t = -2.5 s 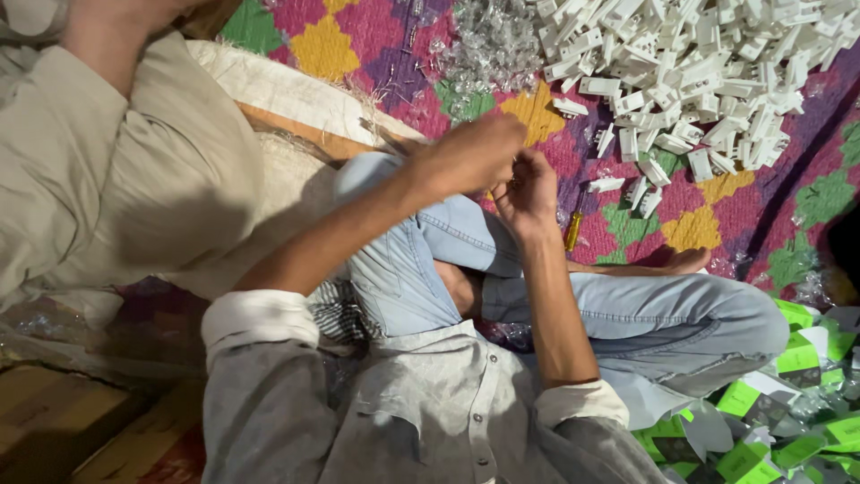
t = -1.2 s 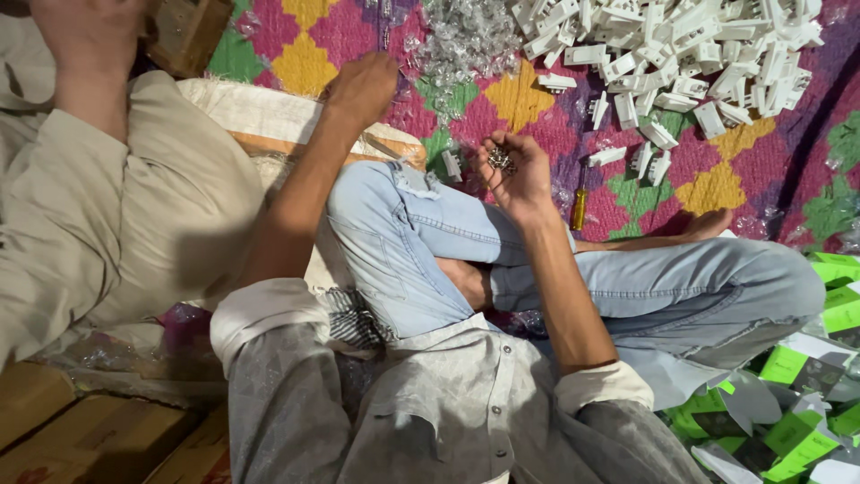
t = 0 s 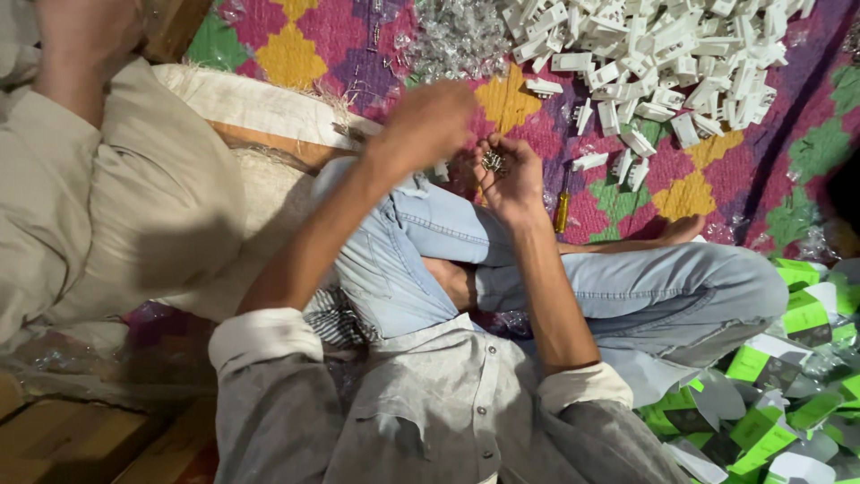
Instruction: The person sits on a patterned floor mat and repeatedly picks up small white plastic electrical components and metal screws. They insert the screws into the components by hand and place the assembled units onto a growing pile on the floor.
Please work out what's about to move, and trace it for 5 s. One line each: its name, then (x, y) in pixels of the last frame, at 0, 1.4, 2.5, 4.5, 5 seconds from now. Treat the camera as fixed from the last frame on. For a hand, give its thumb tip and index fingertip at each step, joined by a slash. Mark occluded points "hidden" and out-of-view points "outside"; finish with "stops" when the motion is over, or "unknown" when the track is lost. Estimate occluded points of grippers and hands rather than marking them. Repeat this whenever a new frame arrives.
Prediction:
handful of small metal screws: (492, 161) (488, 158) (487, 161) hidden (271, 57)
left hand: (448, 123)/(456, 114) (375, 27)/(376, 17) (449, 116)/(449, 110) unknown
right hand: (507, 139)/(495, 141) (502, 137)/(487, 138) (501, 139)/(483, 140) (387, 68)/(380, 56) (350, 25)/(354, 21)

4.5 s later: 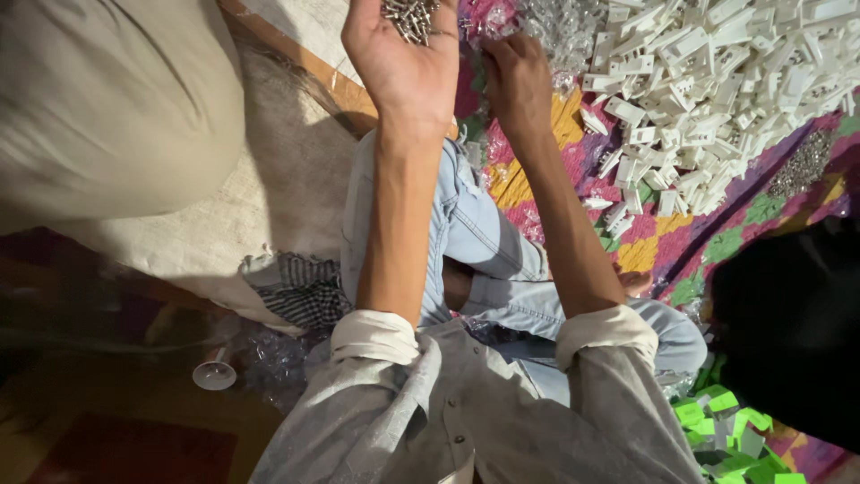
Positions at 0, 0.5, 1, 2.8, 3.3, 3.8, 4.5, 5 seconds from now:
right hand: (487, 56)/(487, 41) (507, 7)/(512, 4) outside (457, 15)/outside (450, 55)/(448, 32) (446, 59)/(459, 51) (501, 4)/outside (462, 65)/(466, 49)

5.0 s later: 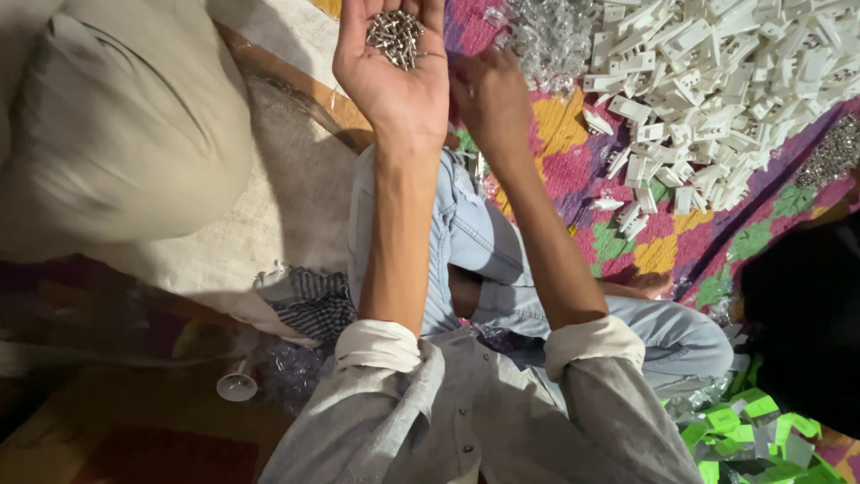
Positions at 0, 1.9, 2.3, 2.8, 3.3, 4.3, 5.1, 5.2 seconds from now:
handful of small metal screws: (394, 36) (421, 46) (429, 39) (369, 34) (380, 29) (386, 30) stops
right hand: (454, 77)/(457, 62) outside/(530, 13) (443, 34)/outside (480, 7)/outside outside (457, 15)/outside (453, 23)/(450, 12) (452, 20)/(449, 8)

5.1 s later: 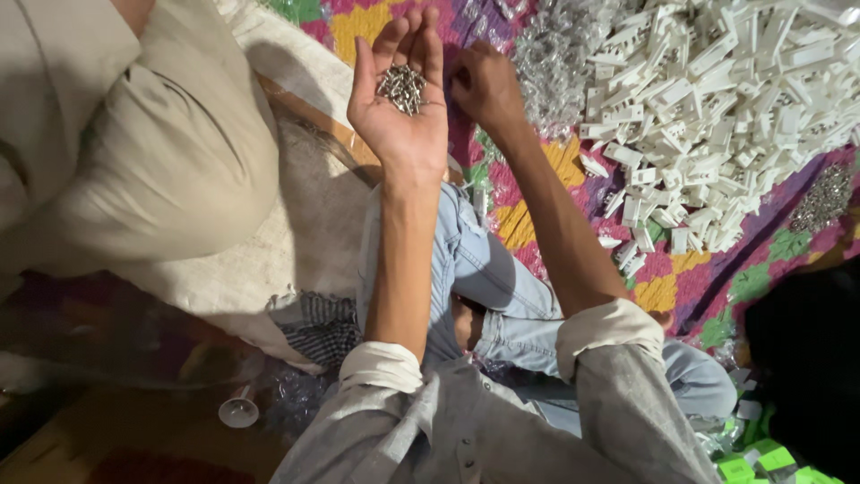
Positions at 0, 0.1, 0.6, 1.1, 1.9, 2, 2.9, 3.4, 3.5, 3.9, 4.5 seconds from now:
left hand: (354, 45)/(396, 29) (353, 43)/(396, 27) (356, 52)/(393, 30) (348, 47)/(381, 29) (348, 47)/(384, 27) (348, 48)/(384, 28) (348, 48)/(383, 28) (350, 45)/(386, 30) (351, 44)/(386, 30) (355, 43)/(395, 26) (342, 44)/(371, 4)
right hand: (457, 80)/(455, 71) (456, 78)/(454, 68) (436, 73)/(438, 49) (441, 95)/(449, 78) (436, 92)/(437, 79) (436, 91)/(439, 80) (434, 100)/(432, 87) (427, 120)/(432, 99) (443, 108)/(446, 99) (485, 77)/(483, 77) (511, 153)/(512, 146)

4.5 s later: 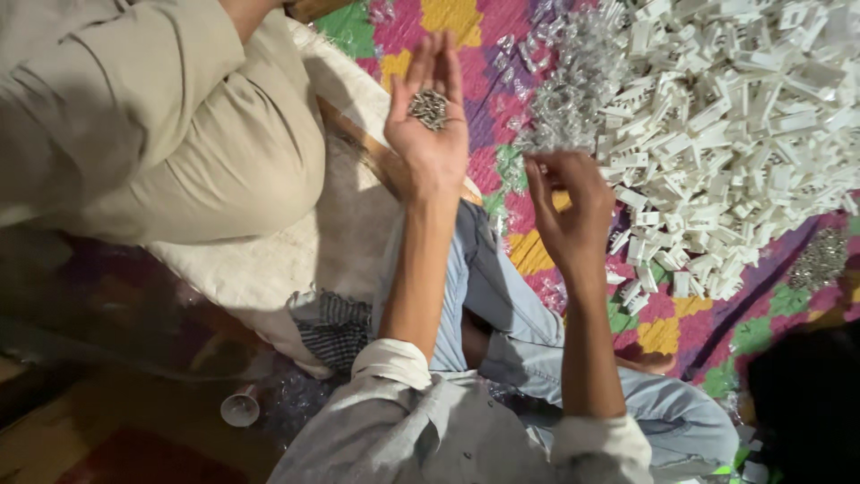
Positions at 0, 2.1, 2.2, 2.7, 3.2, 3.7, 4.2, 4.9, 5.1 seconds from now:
yellow-handled screwdriver: (573, 308) (573, 308) (573, 308) (592, 309) (614, 309) (640, 310) (629, 307) hidden hidden
small clear plastic piece: hidden hidden hidden hidden hidden (588, 220) (610, 290) (617, 276) (619, 280)
right hand: (530, 170)/(531, 164) (612, 322)/(616, 318) (612, 323)/(619, 320) (580, 313)/(591, 308) (631, 304)/(632, 305) (630, 296)/(628, 294) (611, 299)/(611, 293) (647, 303)/(636, 286) (627, 307)/(635, 283)

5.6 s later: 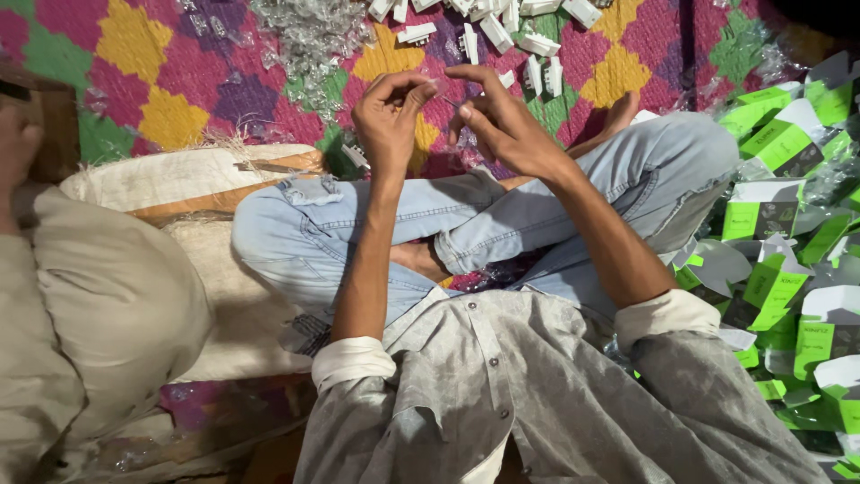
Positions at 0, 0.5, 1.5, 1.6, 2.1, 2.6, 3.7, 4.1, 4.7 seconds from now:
small clear plastic piece: (442, 91) (450, 95) (422, 93) (425, 83) (455, 104) (462, 122) (444, 113) (446, 108) hidden
left hand: (431, 85)/(426, 79) (447, 94)/(441, 87) (417, 95)/(416, 87) (420, 93)/(421, 83) (453, 111)/(457, 110) (463, 126)/(463, 137) (431, 111)/(432, 110) (434, 106)/(435, 104) (432, 104)/(430, 86)
right hand: (461, 111)/(451, 73) (460, 108)/(456, 95) (496, 70)/(498, 46) (472, 87)/(470, 60) (464, 101)/(463, 92) (495, 97)/(480, 95) (452, 99)/(459, 94) (453, 112)/(457, 102) (453, 101)/(450, 88)

